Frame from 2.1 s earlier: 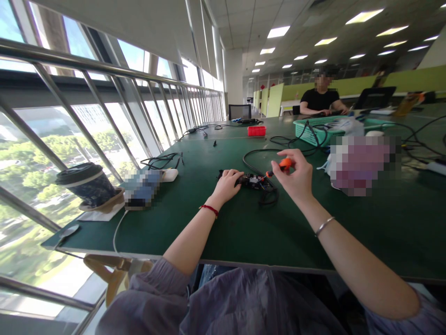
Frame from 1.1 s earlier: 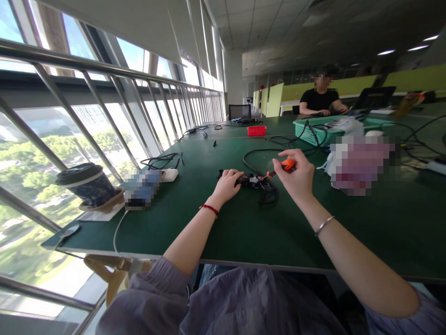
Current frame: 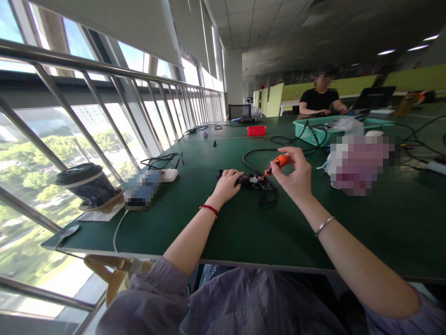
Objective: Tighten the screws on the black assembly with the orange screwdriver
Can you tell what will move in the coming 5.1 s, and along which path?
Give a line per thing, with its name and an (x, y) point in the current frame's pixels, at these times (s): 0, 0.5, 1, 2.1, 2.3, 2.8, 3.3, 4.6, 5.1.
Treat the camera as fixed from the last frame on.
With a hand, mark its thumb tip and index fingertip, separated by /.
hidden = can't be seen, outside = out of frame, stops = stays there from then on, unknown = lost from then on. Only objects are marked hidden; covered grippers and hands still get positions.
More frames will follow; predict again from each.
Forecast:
right hand: (272, 164)/(277, 153) (272, 164)/(279, 153) (272, 165)/(277, 154) (272, 165)/(275, 163) (272, 166)/(275, 159) (272, 165)/(275, 156) (271, 165)/(276, 154) (271, 162)/(277, 156) (274, 160)/(275, 165)

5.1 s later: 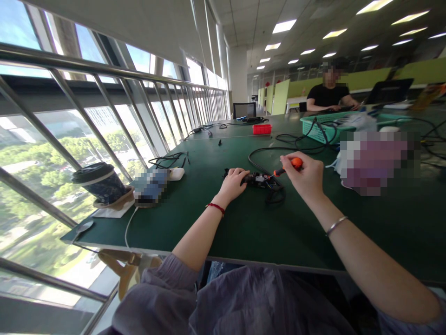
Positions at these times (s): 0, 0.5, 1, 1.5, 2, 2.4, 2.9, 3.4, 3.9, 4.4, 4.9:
right hand: (281, 158)/(282, 163) (284, 160)/(284, 163) (280, 160)/(284, 162) (282, 161)/(288, 155) (281, 162)/(286, 155) (281, 163)/(287, 151) (280, 162)/(287, 151) (280, 161)/(286, 151) (279, 161)/(284, 153) (280, 161)/(284, 156) (279, 162)/(283, 158)

